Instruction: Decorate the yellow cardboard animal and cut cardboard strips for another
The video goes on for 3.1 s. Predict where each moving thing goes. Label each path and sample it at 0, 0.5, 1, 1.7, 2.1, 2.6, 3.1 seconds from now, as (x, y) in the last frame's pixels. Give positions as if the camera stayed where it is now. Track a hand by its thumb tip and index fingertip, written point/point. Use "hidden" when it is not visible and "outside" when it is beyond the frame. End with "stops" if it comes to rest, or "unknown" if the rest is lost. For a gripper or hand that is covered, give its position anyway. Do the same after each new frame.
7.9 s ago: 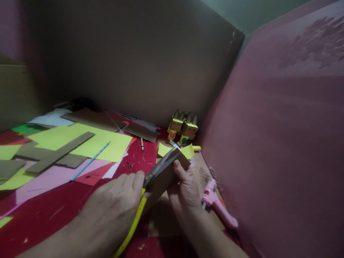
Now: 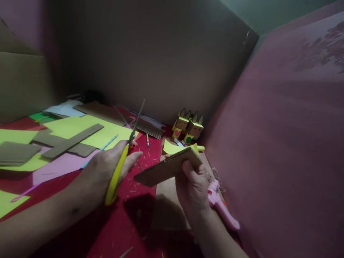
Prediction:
yellow and red handled scissors: hidden (128, 158) (134, 154) (138, 158) (137, 156) (139, 157) (147, 170)
rectangular brown cardboard piece: (168, 167) (146, 181) (153, 172) (175, 160) (174, 160) (172, 162) (191, 152)
right hand: (183, 159)/(187, 153) (148, 199)/(134, 195) (146, 183)/(147, 171) (166, 166)/(171, 156) (167, 164)/(171, 159) (165, 166)/(169, 159) (181, 155)/(188, 148)

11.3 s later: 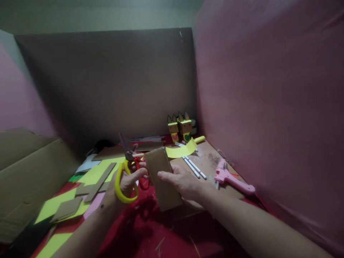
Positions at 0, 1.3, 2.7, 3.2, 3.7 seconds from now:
yellow and red handled scissors: (130, 163) (134, 172) hidden (125, 168) (135, 172)
rectangular brown cardboard piece: (163, 178) (161, 198) hidden (156, 195) (169, 207)
left hand: (150, 168)/(145, 158) (156, 180)/(155, 163) unknown
right hand: (156, 174)/(154, 177) (153, 175)/(158, 183) unknown

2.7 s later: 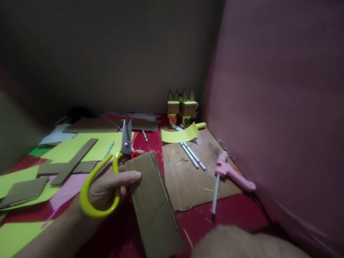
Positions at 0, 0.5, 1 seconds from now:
yellow and red handled scissors: hidden (106, 155) (121, 158)
rectangular brown cardboard piece: hidden (151, 194) (166, 206)

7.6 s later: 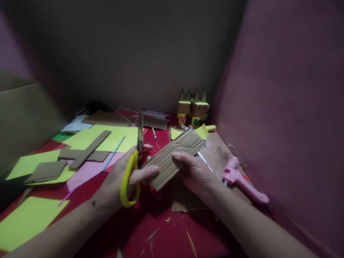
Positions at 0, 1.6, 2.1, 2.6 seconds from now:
yellow and red handled scissors: (139, 153) (139, 147) (146, 153) (154, 158)
rectangular brown cardboard piece: (174, 158) (172, 155) (172, 160) (173, 166)
left hand: (160, 166)/(150, 162) (156, 164)/(150, 155) (160, 167)/(162, 168) (166, 175)/(168, 169)
right hand: (173, 155)/(172, 150) (170, 155)/(169, 152) (170, 156)/(170, 154) (171, 160)/(173, 158)

